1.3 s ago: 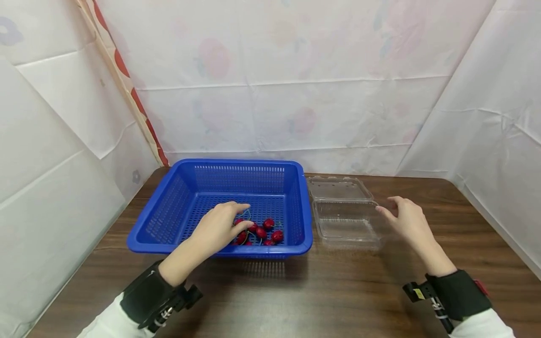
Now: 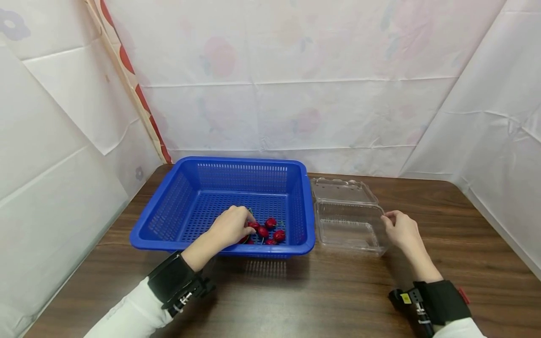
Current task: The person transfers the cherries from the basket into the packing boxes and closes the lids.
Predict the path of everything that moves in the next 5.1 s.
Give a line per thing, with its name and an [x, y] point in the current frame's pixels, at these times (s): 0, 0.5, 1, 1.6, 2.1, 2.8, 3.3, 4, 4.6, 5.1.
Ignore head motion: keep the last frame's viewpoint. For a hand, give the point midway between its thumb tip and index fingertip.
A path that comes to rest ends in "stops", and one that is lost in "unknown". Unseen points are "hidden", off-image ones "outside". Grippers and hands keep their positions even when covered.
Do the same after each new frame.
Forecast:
clear plastic clamshell box: [348, 215] [351, 222] [354, 226] stops
pair of red cherries: hidden hidden hidden [247, 239] [247, 237] [254, 224] [268, 211] [293, 209] [321, 217] [341, 231]
left hand: [249, 230] [247, 231] [246, 233] [243, 231] [240, 228] [244, 219] [254, 216] [283, 223] [313, 235] [335, 248]
right hand: [380, 217] [384, 227] [385, 236] stops

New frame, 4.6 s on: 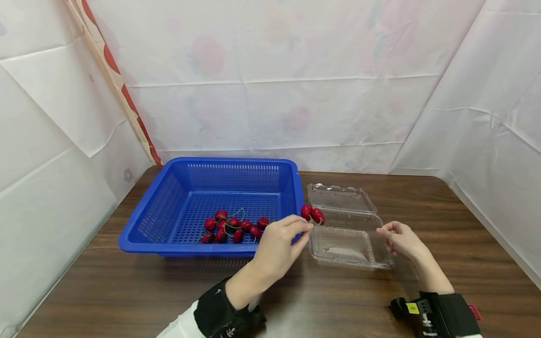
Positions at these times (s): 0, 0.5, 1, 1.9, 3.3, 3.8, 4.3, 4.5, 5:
pair of red cherries: [313, 214] [333, 227] [342, 240] [342, 252] [337, 251] stops
left hand: [305, 233] [327, 244] [336, 256] [328, 259] [335, 240] [312, 218] [288, 205] [281, 206] [275, 216]

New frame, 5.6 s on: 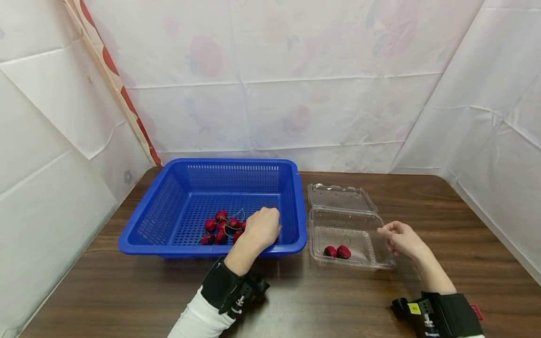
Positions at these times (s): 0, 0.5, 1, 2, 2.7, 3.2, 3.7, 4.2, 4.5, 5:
pair of red cherries: hidden [276, 237] [278, 229] [287, 200] [309, 199] [322, 212] [327, 219] [328, 222] [329, 223] [329, 227]
left hand: [270, 228] [269, 224] [270, 224] [289, 214] [310, 220] [322, 233] [323, 240] [322, 243] [325, 246] [330, 250]

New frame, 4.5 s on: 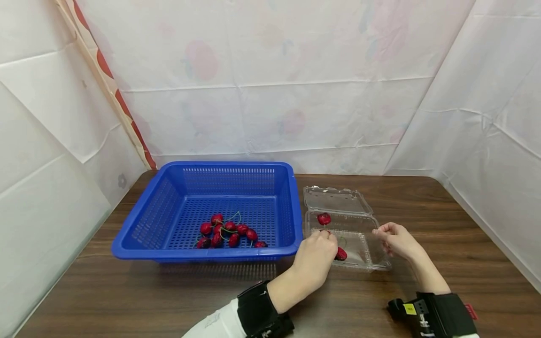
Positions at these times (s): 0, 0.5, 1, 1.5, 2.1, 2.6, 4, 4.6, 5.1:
pair of red cherries: [325, 224] [325, 229] [328, 231] [326, 233] [325, 230] hidden [321, 241] stops
left hand: [321, 247] [326, 251] [327, 248] [328, 252] [326, 251] [327, 246] [268, 223] [244, 220] [225, 222]

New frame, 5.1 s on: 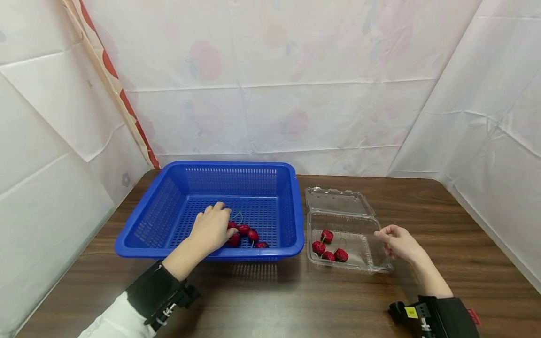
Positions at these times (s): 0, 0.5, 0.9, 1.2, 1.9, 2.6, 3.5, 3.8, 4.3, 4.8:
pair of red cherries: [213, 229] [213, 229] [213, 229] [217, 230] [218, 224] [227, 214] [254, 212] [263, 212] [288, 213] [305, 216]
left hand: [226, 222] [215, 227] [206, 225] [203, 225] [207, 221] [218, 218] [244, 223] [254, 225] [276, 230] [294, 234]

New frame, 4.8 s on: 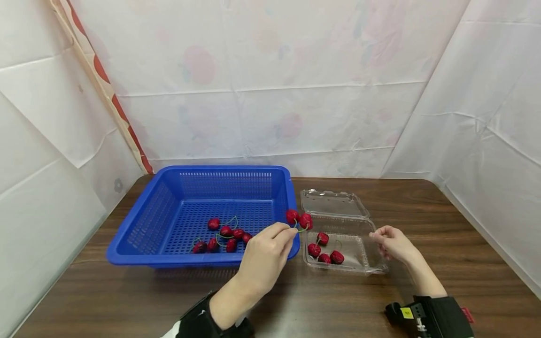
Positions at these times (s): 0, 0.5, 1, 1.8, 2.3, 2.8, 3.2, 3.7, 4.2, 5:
pair of red cherries: [299, 219] [315, 227] [329, 236] [342, 241] [344, 243] [347, 244] [349, 247] [349, 250] stops
left hand: [290, 237] [306, 245] [320, 252] [333, 258] [336, 258] [340, 257] [342, 259] stops

